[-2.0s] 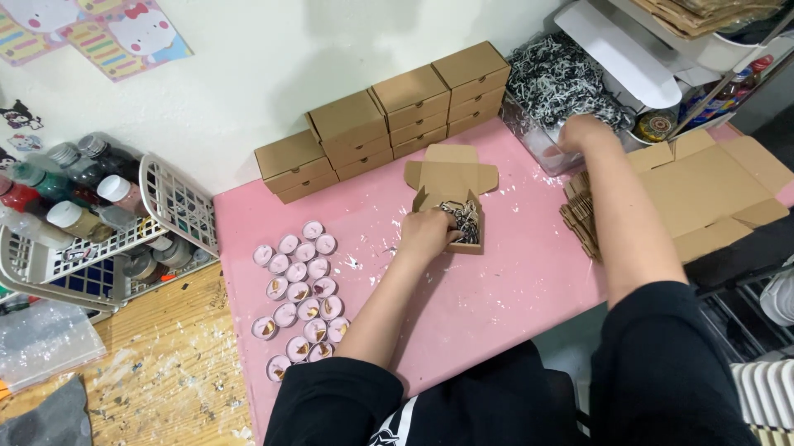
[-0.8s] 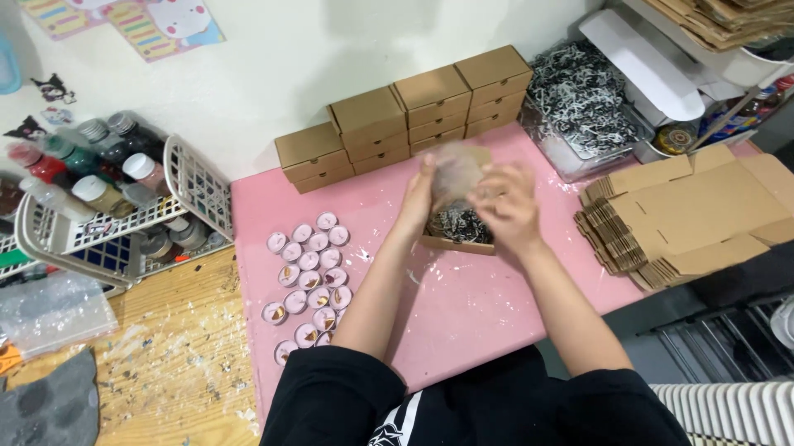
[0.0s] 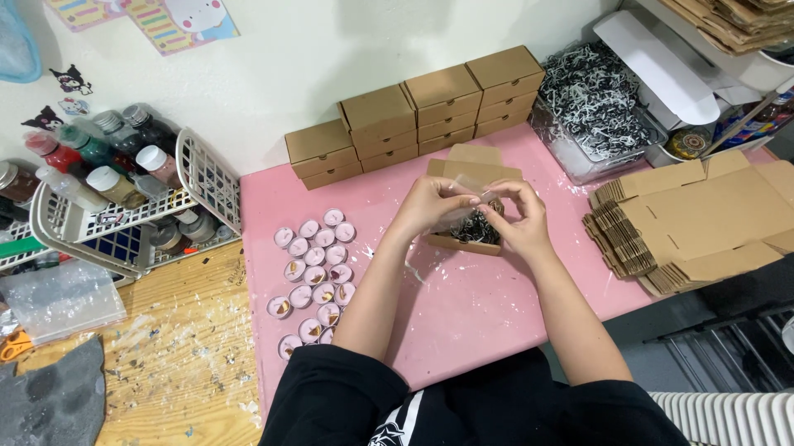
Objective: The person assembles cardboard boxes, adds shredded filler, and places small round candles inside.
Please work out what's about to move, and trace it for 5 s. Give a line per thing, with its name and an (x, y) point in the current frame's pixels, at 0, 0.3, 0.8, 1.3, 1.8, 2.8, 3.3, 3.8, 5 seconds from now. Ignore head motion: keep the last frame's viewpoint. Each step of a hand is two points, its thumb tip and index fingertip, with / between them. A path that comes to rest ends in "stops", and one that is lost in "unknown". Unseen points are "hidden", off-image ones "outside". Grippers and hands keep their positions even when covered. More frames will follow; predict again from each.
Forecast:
small clear plastic bag: (458, 209) (459, 210) (461, 236) (477, 238) (453, 220) (392, 167) (393, 173) (432, 224) (461, 258)
round pink tealight candle: (345, 232) (345, 232) (345, 232) (345, 232) hidden hidden (381, 224) (480, 164) (467, 227)
left hand: (475, 201)/(474, 198) (475, 203)/(475, 199) (473, 213)/(477, 197) (473, 216)/(471, 208) (435, 199)/(436, 196) (386, 168)/(384, 159) (389, 164)/(386, 157) (435, 202)/(437, 197) (456, 226)/(459, 224)
right hand: (484, 207)/(494, 189) (483, 212)/(490, 199) (484, 223)/(488, 219) (488, 212)/(491, 208) (478, 244)/(474, 243) (375, 250)/(373, 219) (385, 239)/(381, 211) (481, 182)/(486, 153) (474, 224)/(457, 213)

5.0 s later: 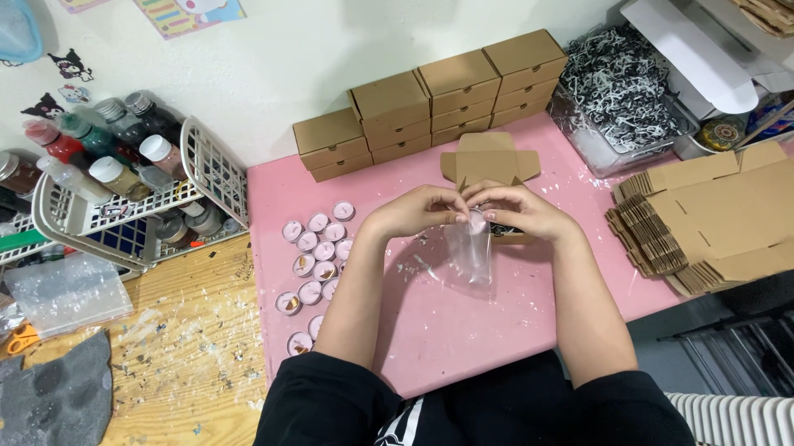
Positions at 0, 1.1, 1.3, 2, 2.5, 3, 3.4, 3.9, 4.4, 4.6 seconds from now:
small clear plastic bag: (469, 254) (476, 197) (475, 192) (486, 179) (489, 200) (483, 208) (481, 210) (488, 208) (491, 204) (482, 199)
round pink tealight candle: (476, 222) (482, 184) (478, 181) (485, 179) (489, 198) (483, 205) (479, 208) (486, 206) (487, 205) (478, 199)
bunch of black and white shredded paper: (501, 228) (501, 228) (501, 228) (501, 228) (501, 228) (501, 228) (491, 212) (502, 206) (506, 203) (499, 197)
left hand: (464, 221)/(468, 219) (469, 175)/(467, 165) (468, 178)/(461, 157) (460, 173)/(455, 160) (464, 187)/(461, 182) (456, 205)/(452, 188) (471, 211)/(440, 179) (489, 239)/(450, 182) (489, 232)/(439, 174) (480, 226)/(443, 176)
right hand: (484, 219)/(466, 208) (493, 201)/(488, 193) (497, 191)/(492, 182) (507, 175)/(507, 153) (523, 190)/(523, 183) (503, 210)/(508, 196) (502, 203)/(498, 194) (525, 181)/(513, 181) (529, 180)/(531, 174) (523, 186)/(522, 198)

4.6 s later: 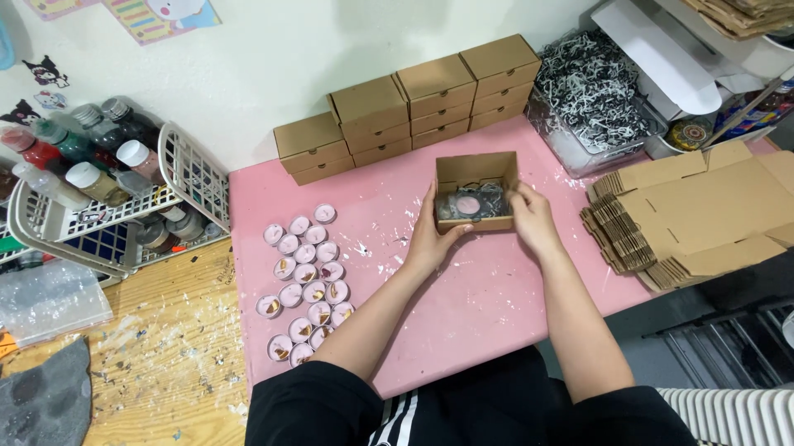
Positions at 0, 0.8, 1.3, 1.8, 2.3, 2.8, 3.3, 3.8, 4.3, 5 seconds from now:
brown cardboard box: (476, 198) (470, 202) (468, 204) (465, 202) (465, 200) (462, 189) (407, 152) (296, 132) (312, 120) (312, 117)
left hand: (471, 231)/(432, 182) (463, 228)/(428, 184) (465, 224)/(426, 181) (448, 209)/(433, 188) (437, 210)/(436, 190) (438, 203)/(417, 175) (413, 185)/(361, 126) (305, 154)/(251, 118) (314, 145)/(273, 114) (300, 125)/(273, 128)
right hand: (512, 189)/(511, 201) (480, 214)/(500, 169) (488, 207)/(492, 178) (485, 213)/(485, 190) (490, 205)/(482, 188) (497, 195)/(497, 172) (449, 171)/(452, 136) (370, 150)/(361, 113) (377, 150)/(361, 110) (533, 79)/(563, 58)

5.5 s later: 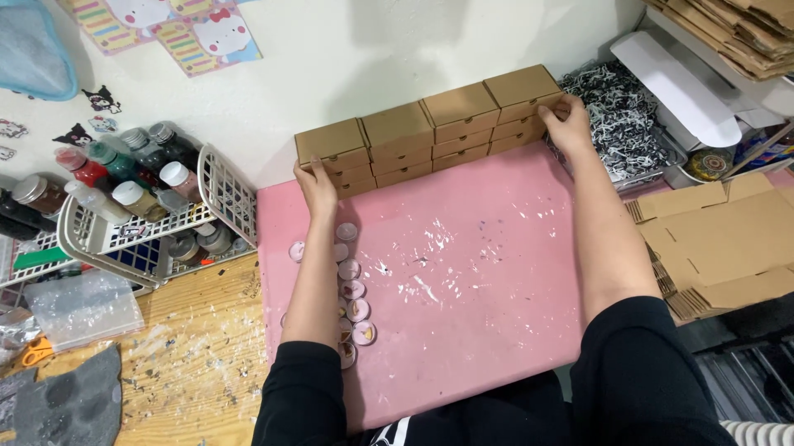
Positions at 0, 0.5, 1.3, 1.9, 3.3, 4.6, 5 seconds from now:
foldable brown cardboard box: (722, 239) (722, 239) (741, 245) (746, 251) (484, 249) (493, 274) (494, 264)
left hand: (314, 155)/(298, 158) (310, 148)/(270, 151) (634, 278)/(641, 237) (623, 287)/(644, 255) (438, 322)/(437, 229) (484, 329)/(477, 252) (482, 292)/(474, 258)
right hand: (541, 108)/(562, 94) (552, 122)/(577, 93) (644, 249)/(656, 249) (655, 267)/(660, 251) (569, 277)/(561, 239) (482, 290)/(479, 248) (523, 236)/(494, 229)

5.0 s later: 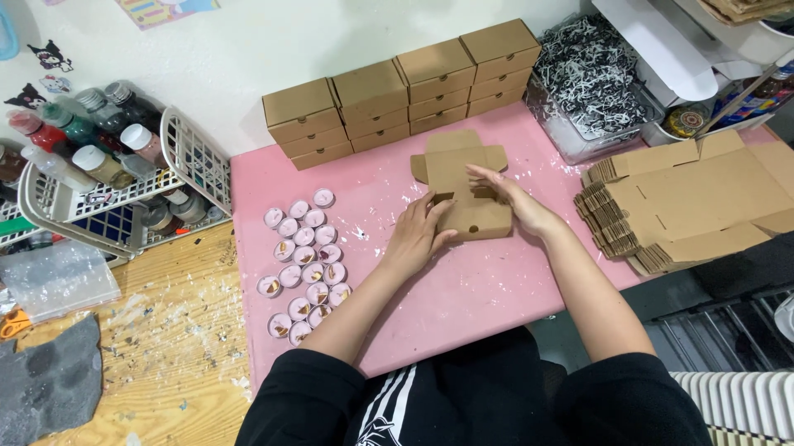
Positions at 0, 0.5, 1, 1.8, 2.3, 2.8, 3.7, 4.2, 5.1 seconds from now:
bunch of black and white shredded paper: hidden hidden hidden hidden (612, 98) (572, 90) (479, 164) (467, 219) (474, 220)
left hand: (456, 233)/(448, 201) (455, 243)/(445, 229) (454, 243)/(442, 229) (550, 177)/(543, 146) (597, 121)/(612, 75) (563, 79)/(567, 76) (469, 163)/(479, 154) (443, 217)/(450, 189) (471, 209)/(470, 205)
right hand: (493, 175)/(467, 172) (470, 224)/(484, 221) (472, 244)/(482, 236) (598, 136)/(629, 110) (606, 107)/(621, 80) (604, 116)/(602, 116) (485, 186)/(481, 155) (493, 211)/(484, 187) (538, 167)/(521, 161)

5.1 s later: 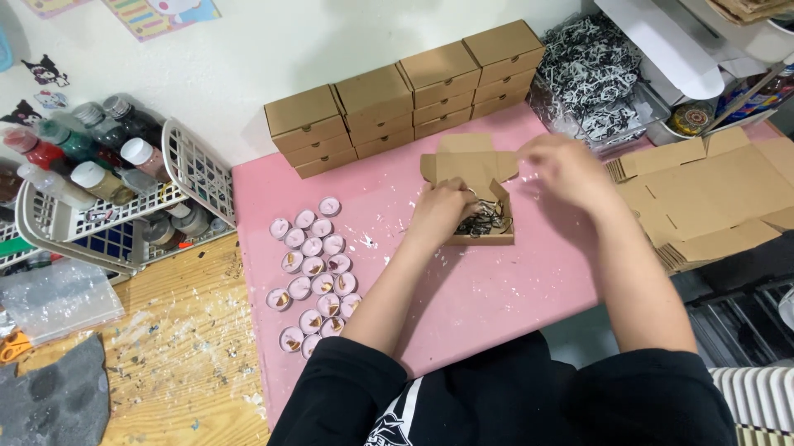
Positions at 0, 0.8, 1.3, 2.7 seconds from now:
small clear plastic bag: hidden (578, 126) (581, 103) (435, 214)
left hand: (477, 208)/(475, 204) (475, 224)/(480, 203) (481, 216)/(476, 197) (450, 196)/(447, 169)
right hand: (543, 163)/(525, 158) (583, 138)/(585, 112) (608, 104)/(611, 105) (459, 201)/(462, 193)

